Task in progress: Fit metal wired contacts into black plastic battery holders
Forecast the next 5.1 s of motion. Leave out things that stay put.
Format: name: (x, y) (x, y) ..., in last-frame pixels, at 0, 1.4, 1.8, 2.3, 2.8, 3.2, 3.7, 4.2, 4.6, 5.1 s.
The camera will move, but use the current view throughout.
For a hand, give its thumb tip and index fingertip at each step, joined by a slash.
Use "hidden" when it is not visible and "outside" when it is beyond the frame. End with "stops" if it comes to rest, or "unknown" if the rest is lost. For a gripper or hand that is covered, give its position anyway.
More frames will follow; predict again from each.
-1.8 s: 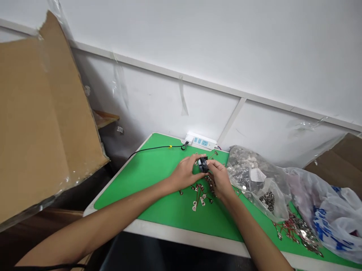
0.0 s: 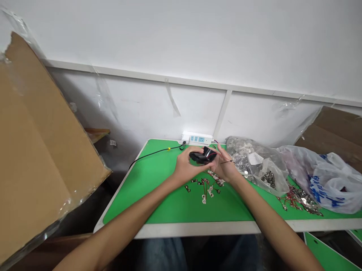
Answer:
black plastic battery holder: (203, 156) (207, 169) (205, 165) (203, 160) (200, 154) (197, 150) (180, 149) (178, 152) (185, 155) (190, 164)
metal contact with thin dark wire: hidden hidden hidden hidden hidden hidden (194, 179) (195, 177) (206, 151) (194, 146)
left hand: (212, 164)/(204, 153) (216, 181)/(209, 165) (215, 175)/(208, 162) (211, 168)/(204, 157) (210, 160)/(201, 150) (198, 144)/(198, 150) (173, 132)/(179, 135) (174, 136)/(180, 137) (182, 138)/(186, 140) (192, 145)/(194, 147)
right hand: (218, 144)/(203, 147) (210, 152)/(204, 153) (210, 152)/(209, 151) (216, 146)/(209, 149) (226, 144)/(204, 148) (204, 159)/(202, 151) (197, 173)/(195, 165) (198, 177)/(198, 178) (206, 153)/(202, 149) (194, 144)/(192, 144)

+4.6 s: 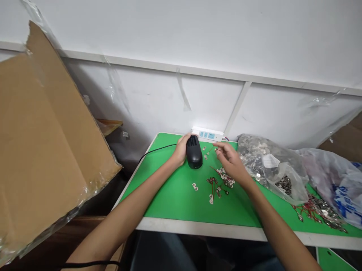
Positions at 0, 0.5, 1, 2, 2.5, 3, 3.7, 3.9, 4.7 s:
black plastic battery holder: (193, 152) (198, 161) (201, 164) (202, 166) (202, 165) (201, 167) (201, 166) stops
metal contact with thin dark wire: (217, 151) (203, 144) (207, 147) (205, 151) (205, 149) (204, 151) (205, 148) stops
left hand: (191, 135)/(196, 136) (201, 142)/(203, 144) (205, 143)/(205, 147) (206, 146)/(206, 151) (205, 147)/(205, 150) (205, 147)/(205, 150) (204, 146)/(205, 149) (205, 146)/(205, 149) (203, 143)/(206, 148)
right hand: (216, 152)/(211, 147) (204, 142)/(201, 141) (207, 146)/(207, 146) (204, 149)/(204, 150) (205, 149)/(205, 149) (205, 150)/(204, 150) (206, 149)/(206, 148) stops

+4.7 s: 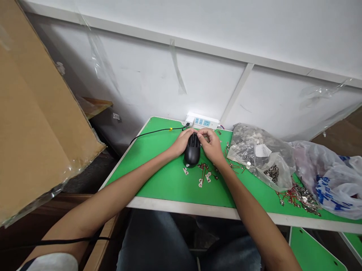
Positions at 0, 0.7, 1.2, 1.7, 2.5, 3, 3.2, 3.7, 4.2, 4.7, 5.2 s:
metal contact with thin dark wire: (196, 133) (196, 134) (202, 140) hidden hidden hidden hidden hidden hidden hidden hidden
left hand: (195, 129)/(198, 135) (197, 130)/(198, 136) (197, 134)/(198, 135) (201, 140)/(199, 136) (203, 152)/(201, 143) (201, 148)/(199, 142) (200, 146)/(198, 141) (198, 151)/(199, 145) (197, 151)/(199, 148) (196, 152)/(199, 150) (195, 147)/(199, 143)
right hand: (199, 134)/(198, 134) (197, 135)/(197, 136) (205, 133)/(203, 138) (202, 143)/(200, 144) (201, 149)/(201, 151) (199, 147)/(199, 149) (199, 147)/(199, 149) (198, 150)/(196, 150) (198, 150)/(198, 153) (196, 152)/(196, 155) (194, 149)/(193, 146)

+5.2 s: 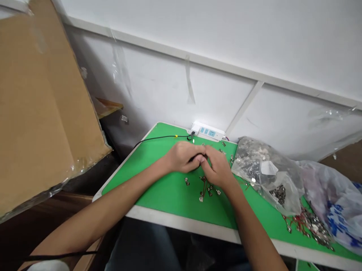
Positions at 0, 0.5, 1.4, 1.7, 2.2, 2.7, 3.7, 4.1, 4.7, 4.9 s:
black plastic battery holder: (197, 158) (203, 143) (204, 129) (208, 137) (205, 139) (206, 141) (205, 137) (204, 137) stops
left hand: (201, 159)/(205, 155) (198, 136)/(200, 133) (199, 136)/(198, 139) (205, 145)/(203, 147) (205, 151)/(204, 149) (202, 157)/(203, 152) (204, 156)/(203, 148) (204, 156)/(202, 148) (202, 149)/(203, 147) (201, 149)/(202, 148)
right hand: (199, 160)/(199, 157) (207, 154)/(208, 139) (210, 148)/(206, 148) (205, 151)/(200, 150) (205, 155)/(202, 155) (204, 156)/(201, 155) (204, 155)/(203, 153) (204, 155)/(201, 153) (202, 152)/(200, 152) (201, 152)/(200, 153)

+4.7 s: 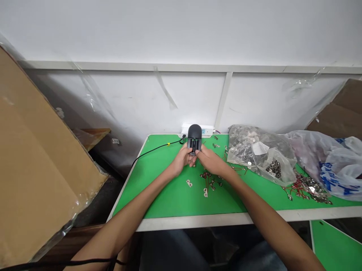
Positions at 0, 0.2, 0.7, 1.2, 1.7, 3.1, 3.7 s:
black plastic battery holder: (195, 140) (194, 140) (194, 138) (196, 141) (196, 140) (193, 147) (193, 146)
left hand: (194, 149)/(195, 147) (193, 149)/(195, 147) (195, 149)/(196, 146) (197, 148)/(198, 148) (192, 140)/(194, 146) (190, 153)/(194, 140) (188, 150)/(192, 137)
right hand: (195, 152)/(193, 152) (194, 152)/(193, 153) (196, 146)/(199, 155) (196, 146)/(200, 154) (198, 143)/(201, 151) (196, 148)/(201, 156) (199, 147)/(202, 157)

